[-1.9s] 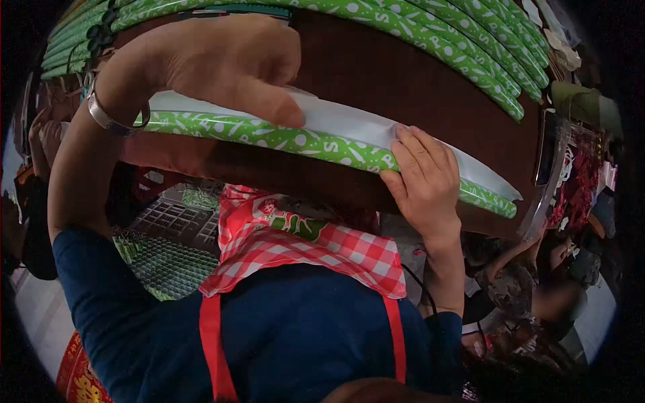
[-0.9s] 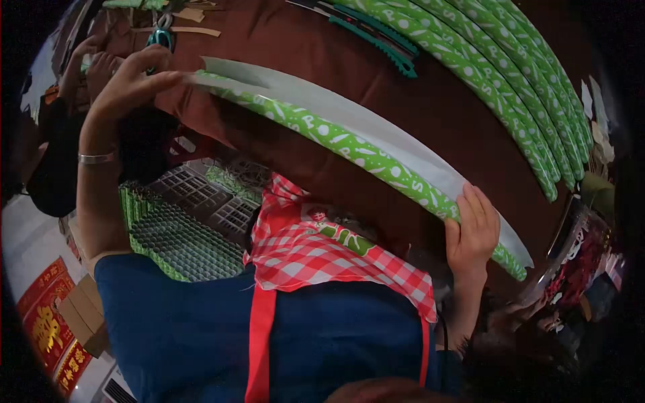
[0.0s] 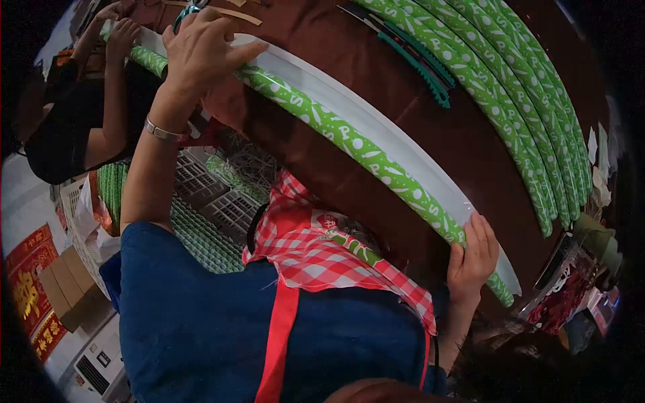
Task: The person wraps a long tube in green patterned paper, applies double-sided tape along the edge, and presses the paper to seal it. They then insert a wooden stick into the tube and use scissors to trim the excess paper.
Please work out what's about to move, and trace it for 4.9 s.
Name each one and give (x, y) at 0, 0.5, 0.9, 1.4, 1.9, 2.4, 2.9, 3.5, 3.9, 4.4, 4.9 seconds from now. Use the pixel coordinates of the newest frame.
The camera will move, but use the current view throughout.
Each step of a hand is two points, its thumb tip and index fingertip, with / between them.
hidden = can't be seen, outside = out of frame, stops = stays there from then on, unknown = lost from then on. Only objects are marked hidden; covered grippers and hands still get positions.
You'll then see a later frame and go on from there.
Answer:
green patterned paper tube with white flap: (375, 157) (375, 158) (377, 160) (380, 162) (365, 142) (381, 123) (377, 120) (377, 119) (379, 119) (329, 116) (329, 116)
white double-sided tape roll: (232, 40) (240, 40) (243, 39) (245, 39) (247, 39) (234, 31) (223, 25) (225, 26) (227, 28) (230, 29) (226, 38)
left hand: (262, 51)/(223, 42) (265, 49)/(226, 41) (263, 50)/(230, 37) (261, 52)/(233, 35) (267, 49)/(239, 25) (254, 50)/(231, 38) (220, 44)/(204, 39) (232, 44)/(214, 40) (242, 47)/(223, 42) (241, 45)/(222, 41) (232, 39)/(214, 36)
right hand: (453, 241)/(468, 222) (454, 241)/(468, 222) (454, 241)/(468, 223) (453, 241)/(468, 222) (363, 192)/(379, 147) (254, 112)/(271, 60) (258, 113)/(271, 62) (258, 114)/(270, 63) (257, 114)/(270, 64) (327, 67)/(330, 35) (407, 66)/(421, 51)

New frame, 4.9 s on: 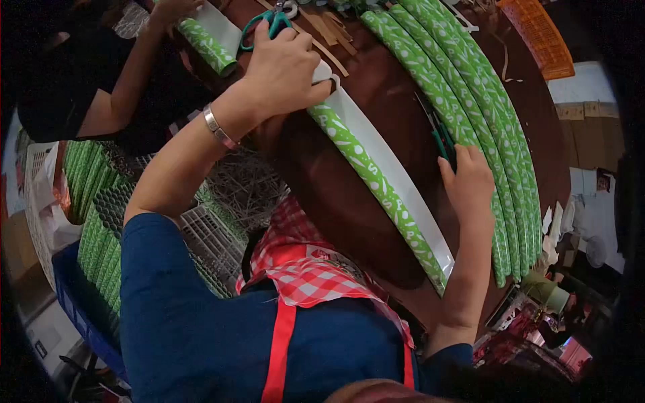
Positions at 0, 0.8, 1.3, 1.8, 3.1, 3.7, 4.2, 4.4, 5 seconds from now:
white double-sided tape roll: (317, 74) (323, 92) (317, 67) (313, 60) (316, 61) (320, 60) (323, 60) (325, 60) (319, 59)
teal-handled scissors: (274, 17) (269, 32) (374, 10) (414, 75) (384, 88) (385, 80) (379, 73) (380, 73) (390, 77)
left hand: (326, 79)/(303, 64) (330, 88)/(323, 52) (322, 90)/(308, 75) (320, 76)/(306, 65) (324, 78)/(305, 63) (320, 75)/(303, 57) (317, 72)/(301, 54) stops
right hand: (443, 160)/(457, 153) (264, 35)/(281, 11) (387, 24)/outside (428, 89)/(402, 35) (399, 95)/(390, 67) (398, 80)/(377, 60) (396, 58)/(373, 51) (394, 56)/(372, 50) (409, 68)/(384, 57)

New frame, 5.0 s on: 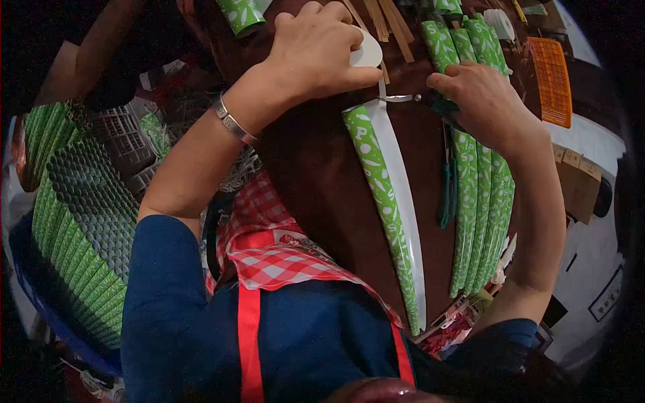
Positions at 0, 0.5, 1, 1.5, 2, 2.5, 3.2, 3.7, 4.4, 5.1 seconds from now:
green patterned paper tube with white flap: (391, 205) (391, 205) (393, 207) (388, 213) (386, 219) (388, 212) (394, 234) (397, 243) stops
white double-sided tape roll: (363, 51) (351, 43) (344, 39) stops
teal-handled scissors: (427, 98) (430, 98) (430, 97) (432, 99) (422, 157) (435, 85) (416, 77) stops
left hand: (350, 61)/(341, 31) (356, 66)/(349, 33) (370, 174)/(387, 147) (365, 192)/(378, 167) (351, 193)/(376, 169) (365, 193)/(386, 172) (365, 200)/(381, 186) (372, 135)/(372, 122) (363, 121)/(359, 111) (367, 115)/(365, 108)
right hand: (456, 104)/(438, 82) (454, 111)/(434, 83) (447, 113)/(434, 83) (443, 120)/(436, 79) (421, 184)/(438, 153) (427, 100)/(450, 96) (387, 254)/(405, 249) stops

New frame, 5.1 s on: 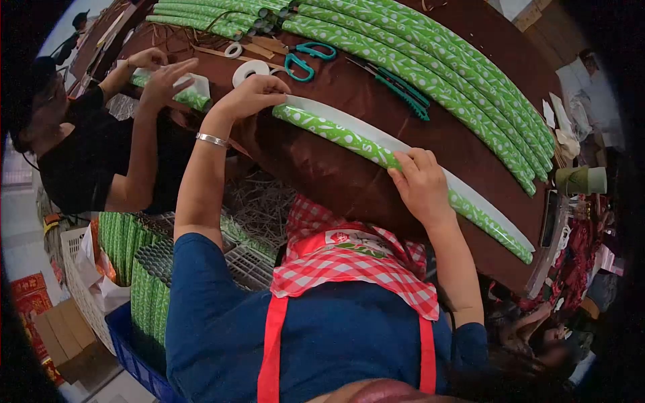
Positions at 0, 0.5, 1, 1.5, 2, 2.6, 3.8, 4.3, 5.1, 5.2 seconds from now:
green patterned paper tube with white flap: (393, 159) (394, 159) (391, 158) (388, 160) (372, 142) (373, 137) (384, 141) (372, 136) (364, 135) (365, 134)
left hand: (286, 97)/(288, 96) (290, 95)/(285, 96) (284, 92)/(286, 92) (295, 125)/(290, 111) (283, 119)/(279, 102) (283, 119)/(283, 99) (287, 116)/(286, 105) (282, 127)/(285, 118) (282, 136)/(283, 129) (282, 132)/(278, 125)
right hand: (394, 173)/(398, 155) (393, 173)/(399, 156) (394, 172)/(399, 155) (396, 177)/(399, 156) (305, 139)/(307, 125) (305, 122)/(302, 107) (314, 115)/(308, 107) (313, 125)/(306, 119) (317, 140)/(299, 126) (317, 137)/(300, 123)

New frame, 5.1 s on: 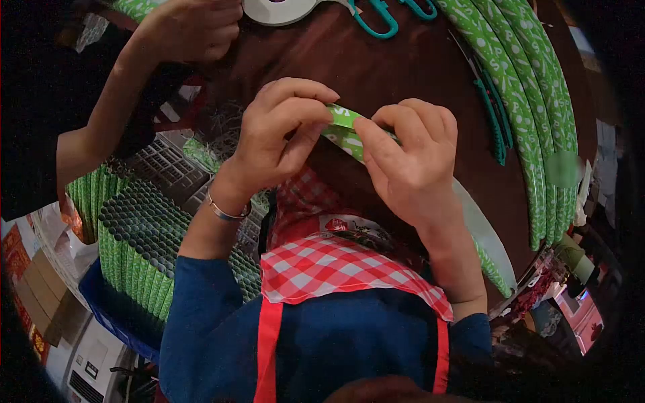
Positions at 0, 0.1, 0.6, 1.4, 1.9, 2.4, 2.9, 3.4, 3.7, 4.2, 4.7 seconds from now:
green patterned paper tube with white flap: (456, 193) (458, 194) (456, 212) (469, 244) (472, 255) (475, 266) (475, 270) (475, 269) (479, 278) (476, 271) (476, 271)
left hand: (319, 121)/(326, 114) (322, 117)/(320, 107) (334, 71)/(329, 59) (407, 189)/(434, 181) (488, 266)/(499, 259) (501, 281)/(502, 277) (504, 281)/(506, 277) (506, 282)/(509, 278) (503, 289)/(506, 288) (501, 282)/(505, 278) (504, 281)/(505, 278)
right hand: (374, 147)/(360, 124) (375, 141)/(362, 118) (450, 233)/(471, 228) (472, 265)/(486, 264) (481, 283)/(493, 283) stops

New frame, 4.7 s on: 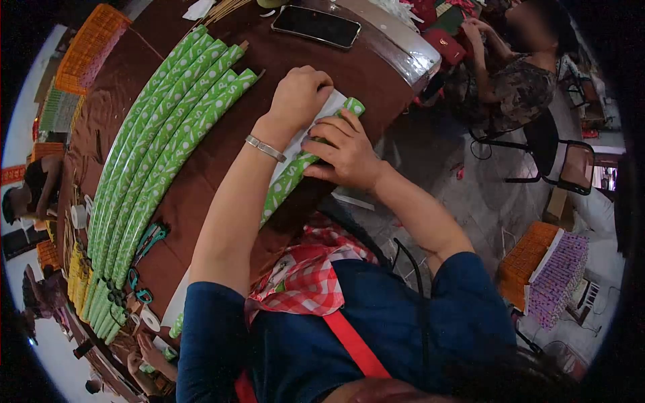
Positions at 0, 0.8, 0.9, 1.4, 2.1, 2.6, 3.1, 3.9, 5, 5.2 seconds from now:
green patterned paper tube with white flap: (272, 199) (273, 201) (275, 198) (272, 201) (223, 256) (224, 257) (250, 244) (236, 244) (244, 230) (246, 228)
white tape backing strip: hidden hidden hidden (322, 96) (187, 256) (163, 292) hidden hidden (145, 317) (145, 317)
thin flat wooden stick: hidden hidden hidden hidden hidden hidden (83, 158) (66, 126) (194, 165) (198, 164)
left hand: (329, 89)/(327, 86) (328, 92)/(323, 89) (329, 90)/(324, 87) (315, 86)/(311, 86) (141, 327)/(144, 328) (136, 330)/(134, 329) (96, 164)/(94, 160) (74, 140)/(80, 135) (207, 165)/(202, 160) (215, 165)/(212, 161)

